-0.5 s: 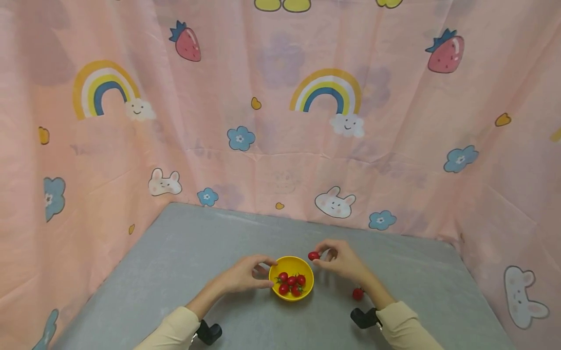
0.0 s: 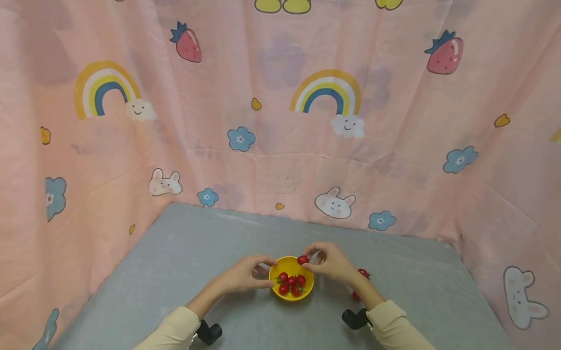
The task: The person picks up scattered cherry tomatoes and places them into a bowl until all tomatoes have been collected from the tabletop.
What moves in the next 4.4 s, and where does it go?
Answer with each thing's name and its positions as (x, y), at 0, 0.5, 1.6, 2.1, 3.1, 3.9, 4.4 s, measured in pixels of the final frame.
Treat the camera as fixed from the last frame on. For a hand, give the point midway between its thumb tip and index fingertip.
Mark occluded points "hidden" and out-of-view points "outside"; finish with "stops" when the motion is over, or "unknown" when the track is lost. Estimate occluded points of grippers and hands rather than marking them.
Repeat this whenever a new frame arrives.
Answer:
red cherry tomato: (303, 260) (291, 273) stops
red cherry tomato: (363, 273) (363, 273) (363, 273) (363, 273) (364, 270) (353, 260) (332, 255)
right hand: (310, 261) (317, 260) (368, 267) (368, 268) (369, 270) (358, 260) (338, 255)

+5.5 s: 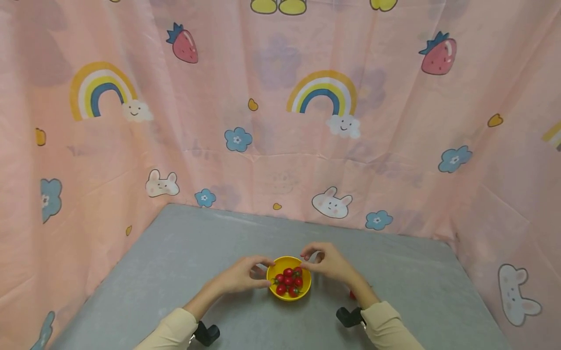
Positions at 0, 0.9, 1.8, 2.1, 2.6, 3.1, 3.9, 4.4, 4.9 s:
red cherry tomato: (364, 285) (364, 285) (364, 285) (364, 285) (364, 283) (365, 276) (339, 260) (320, 258) (306, 256)
right hand: (308, 260) (338, 267) (372, 281) (371, 283) (368, 282) (370, 277) (345, 263) (326, 259) (311, 257)

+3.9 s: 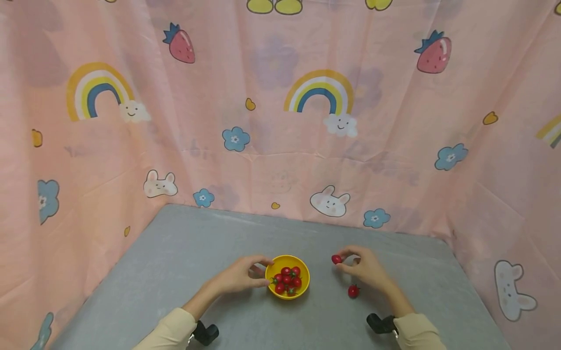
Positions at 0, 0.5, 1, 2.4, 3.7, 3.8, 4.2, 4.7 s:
red cherry tomato: (337, 259) (318, 256) (304, 255) (280, 265) stops
right hand: (343, 261) (325, 257) (309, 256) (329, 261) (360, 285) stops

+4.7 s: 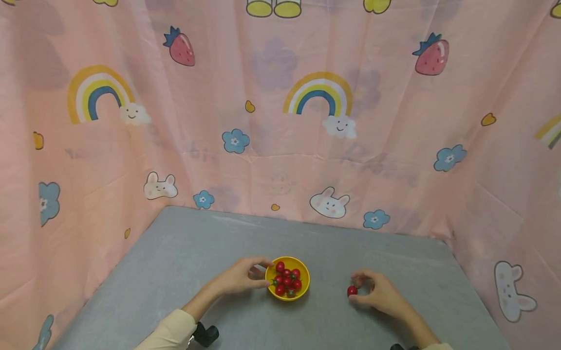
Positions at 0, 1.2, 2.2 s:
red cherry tomato: (352, 291) (341, 275) (311, 264)
right hand: (356, 286) (344, 275) (316, 265)

